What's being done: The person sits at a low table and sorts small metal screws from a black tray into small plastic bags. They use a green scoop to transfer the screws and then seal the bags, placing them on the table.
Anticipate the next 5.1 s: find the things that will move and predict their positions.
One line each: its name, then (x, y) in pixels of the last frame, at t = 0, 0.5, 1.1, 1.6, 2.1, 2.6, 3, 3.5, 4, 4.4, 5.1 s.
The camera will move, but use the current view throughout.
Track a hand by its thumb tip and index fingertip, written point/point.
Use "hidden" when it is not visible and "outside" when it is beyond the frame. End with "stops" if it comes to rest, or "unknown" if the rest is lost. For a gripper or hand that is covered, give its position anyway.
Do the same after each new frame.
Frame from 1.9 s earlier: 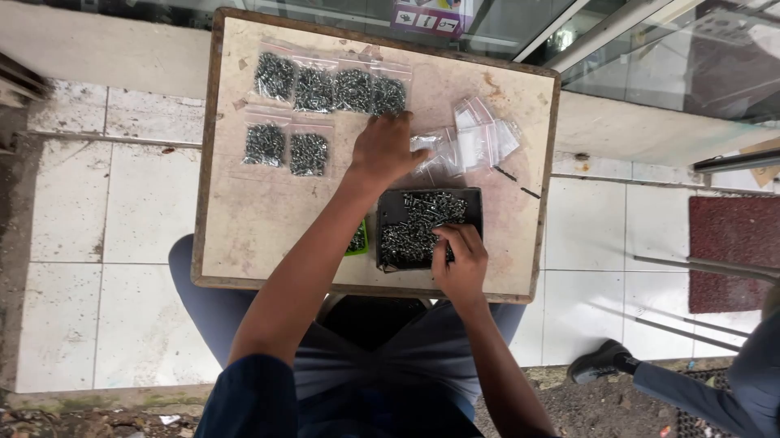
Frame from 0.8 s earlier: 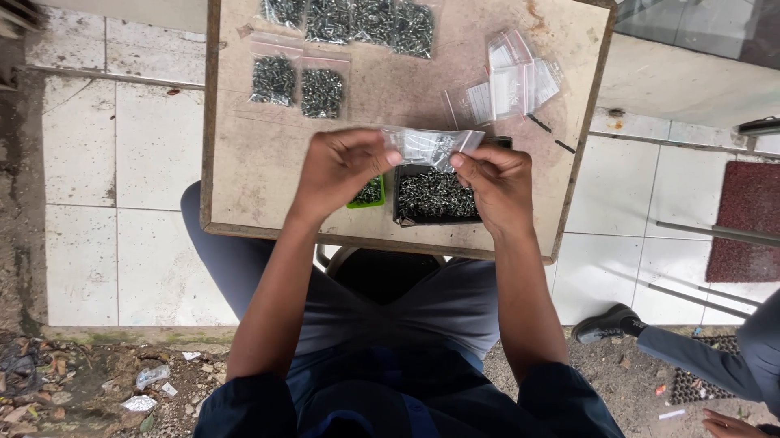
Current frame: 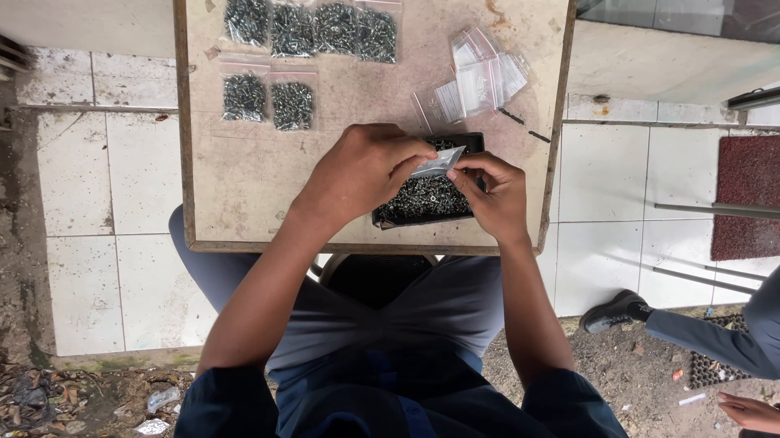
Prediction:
clear zip bag with white label: (439, 161) (438, 160) (445, 169) (454, 165) (454, 168) (454, 158) (420, 155) (383, 163) (395, 195) (404, 202) (416, 200)
left hand: (421, 159)/(429, 161) (441, 176)/(439, 129) (432, 176)/(434, 142) (429, 174)/(431, 141) (436, 180)/(436, 142) (432, 173)/(421, 140) (404, 171)/(404, 137) (404, 197)/(413, 180) (378, 177)/(393, 171) (370, 227)/(357, 153) (394, 202)/(397, 208)
right hand: (446, 173)/(450, 168) (449, 172)/(452, 170) (451, 164)/(454, 161) (452, 168)/(457, 169) (443, 167)/(450, 168) (445, 175)/(449, 165) (405, 188)/(417, 168) (405, 173)/(410, 174) (389, 191)/(404, 185) (393, 195)/(409, 192) (407, 176)/(421, 182)

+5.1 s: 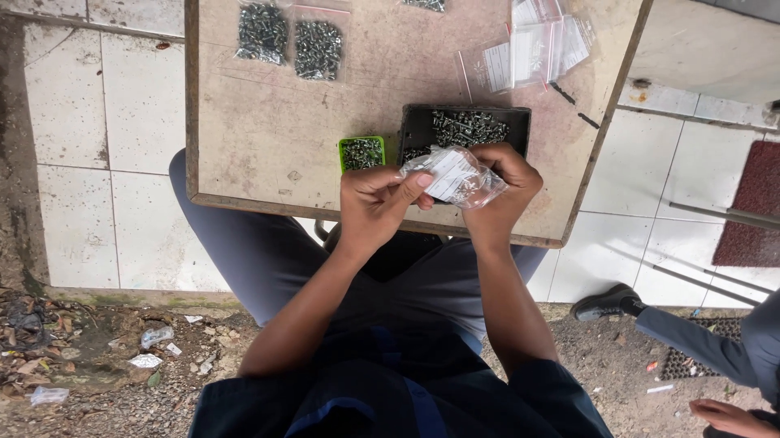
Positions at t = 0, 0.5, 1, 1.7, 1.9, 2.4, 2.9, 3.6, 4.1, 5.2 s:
clear zip bag with white label: (453, 178) (440, 192) (350, 158) (317, 171) (333, 171) (330, 150) (333, 150) (356, 145) stops
green plastic scoop: (362, 155) (362, 155) (362, 155) (361, 148) (369, 144) (437, 141) (469, 150) (463, 145) (461, 143) (457, 141)
left hand: (429, 177)/(430, 184) (436, 175)/(440, 173) (353, 164)/(354, 136) (331, 172)/(313, 147) (347, 168)/(331, 141) (347, 158)/(319, 115) (360, 168)/(325, 118) (383, 162)/(359, 115) (379, 164)/(353, 113) (391, 164)/(366, 106)
right hand: (448, 149)/(462, 158) (434, 166)/(439, 161) (415, 158)/(424, 124) (374, 175)/(374, 123) (385, 167)/(386, 115) (419, 156)/(440, 104) (434, 162)/(464, 118) (433, 163)/(464, 120) stops

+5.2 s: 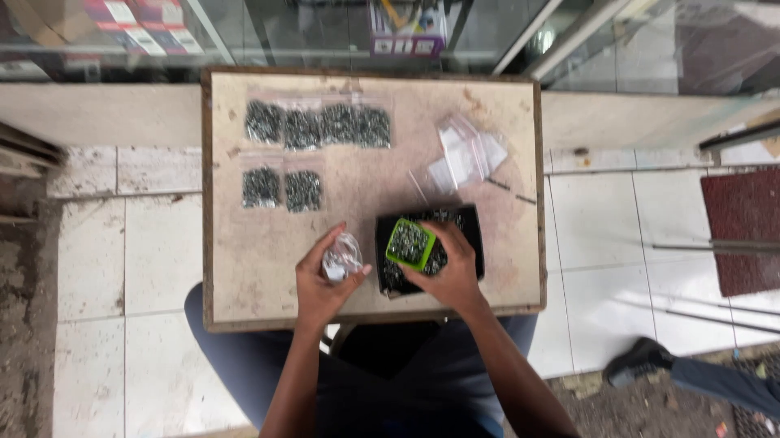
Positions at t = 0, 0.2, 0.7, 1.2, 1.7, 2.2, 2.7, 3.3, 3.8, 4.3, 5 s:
clear zip bag with white label: (342, 257) (346, 259) (353, 254) (350, 244) (368, 243) (373, 247) (379, 248) (385, 247) (390, 248) (394, 246) (402, 239)
green plastic scoop: (411, 243) (409, 243) (413, 237) (431, 234) (429, 228) (411, 231) (408, 230) (416, 229) (424, 222) (419, 223) (416, 220)
left hand: (370, 268)/(342, 227) (375, 270)/(349, 227) (372, 264)/(354, 225) (377, 252)/(347, 217) (393, 248)/(373, 211) (399, 250)/(382, 214) (405, 250)/(384, 217) (412, 248)/(389, 215) (416, 249)/(389, 217) (417, 247)/(392, 215) (425, 239)/(396, 210)
right hand: (402, 263)/(420, 223) (401, 258)/(418, 220) (404, 261)/(431, 222) (419, 258)/(452, 222) (419, 251)/(453, 206) (411, 245)/(422, 210) (419, 241)/(408, 214) (427, 238)/(415, 215) (425, 232)/(436, 196) (429, 233)/(422, 209) (435, 222)/(411, 217)

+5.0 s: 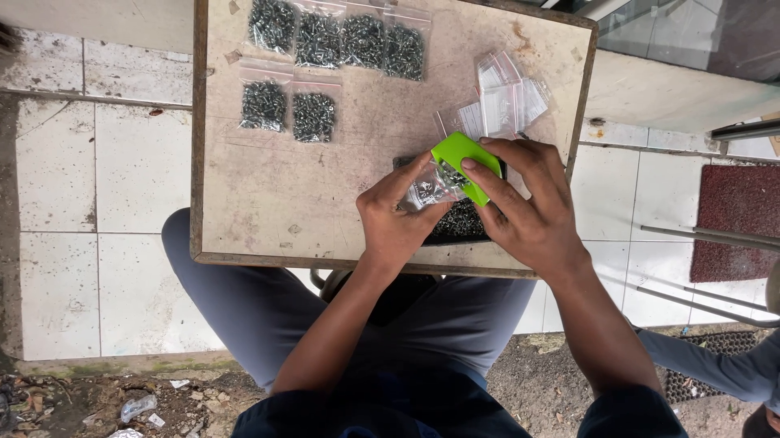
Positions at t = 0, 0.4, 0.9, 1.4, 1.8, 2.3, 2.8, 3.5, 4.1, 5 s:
clear zip bag with white label: (430, 187) (434, 192) (445, 194) (391, 185) (345, 189) (349, 208) (364, 198) (374, 175) (369, 214) (380, 141)
green plastic scoop: (467, 165) (466, 169) (479, 170) (482, 132) (433, 110) (434, 108) (440, 113) (451, 117) stops
left hand: (455, 191)/(430, 153) (457, 196)/(432, 157) (471, 194)/(446, 155) (425, 188)/(388, 144) (386, 187)/(345, 144) (348, 227)/(356, 200) (346, 218)/(353, 215) (365, 175)/(371, 176) (376, 255)/(364, 248) (393, 180)/(358, 125)
right hand: (480, 172)/(460, 161) (478, 176)/(455, 169) (490, 184)/(468, 183) (467, 158)/(509, 105) (418, 133)/(439, 74) (358, 206)/(351, 206) (461, 140)/(456, 127) (396, 175)/(391, 182) (398, 205)/(389, 228) (397, 171)/(410, 119)

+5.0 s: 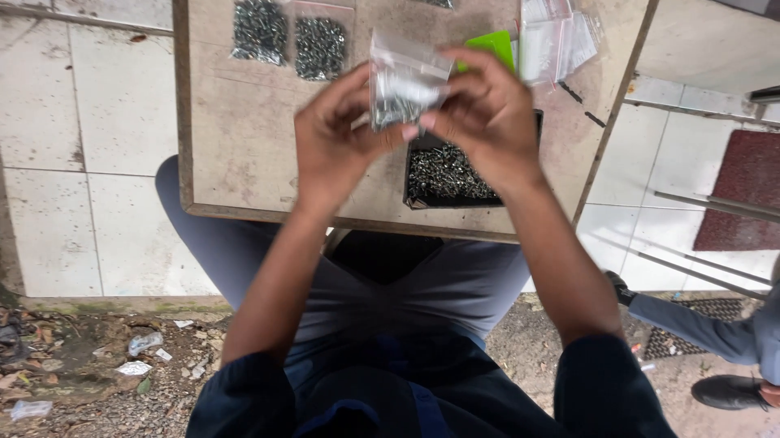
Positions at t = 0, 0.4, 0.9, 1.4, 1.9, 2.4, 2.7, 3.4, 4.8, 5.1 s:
clear zip bag with white label: (405, 83) (378, 58) (397, 47) (389, 37) (390, 46) (403, 39) stops
left hand: (415, 132)/(377, 60) (385, 86)/(377, 41) (391, 100)/(408, 87) (401, 101)/(412, 64) (398, 116)/(415, 90) (403, 107)/(413, 90) (404, 99)/(411, 81) (415, 84)/(411, 67) (440, 137)/(437, 85) (443, 143)/(440, 88)
right hand: (420, 121)/(440, 55) (488, 65)/(504, 40) (478, 79)/(473, 73) (479, 81)/(475, 75) (457, 90)/(462, 90) (457, 87)/(461, 89) (457, 86)/(461, 88) (465, 80)/(467, 89) (593, 128)/(568, 132) (515, 145)/(516, 150)

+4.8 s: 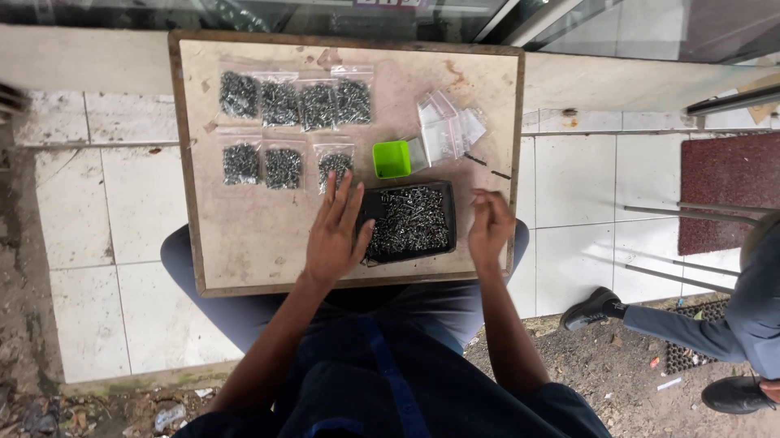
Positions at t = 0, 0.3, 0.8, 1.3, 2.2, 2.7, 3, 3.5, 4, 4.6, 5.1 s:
green plastic scoop: (391, 159) (391, 159) (375, 163) (297, 224) (308, 217) (302, 215) stops
clear zip bag with white label: (416, 155) (416, 155) (416, 155) (416, 155) (396, 162) (368, 186) (384, 184) (377, 185) (383, 206) (377, 191) (397, 204)
left hand: (372, 218)/(363, 185) (375, 222)/(364, 187) (390, 174)/(384, 142) (311, 232)/(292, 205) (319, 231)/(288, 204) (366, 195)/(369, 186) (374, 195)/(375, 190) (395, 211)/(386, 207) (383, 208)/(382, 205) (380, 208)/(372, 208) (390, 230)/(384, 238)
right hand: (483, 194)/(470, 198) (431, 214)/(434, 217) (456, 192)/(459, 188) (470, 134)/(484, 111) (392, 158)/(386, 153) (378, 191)/(377, 188) (386, 203)/(392, 192) (394, 207)/(392, 204) (400, 210)/(396, 209) (398, 206)/(396, 206) (410, 197)/(411, 199)

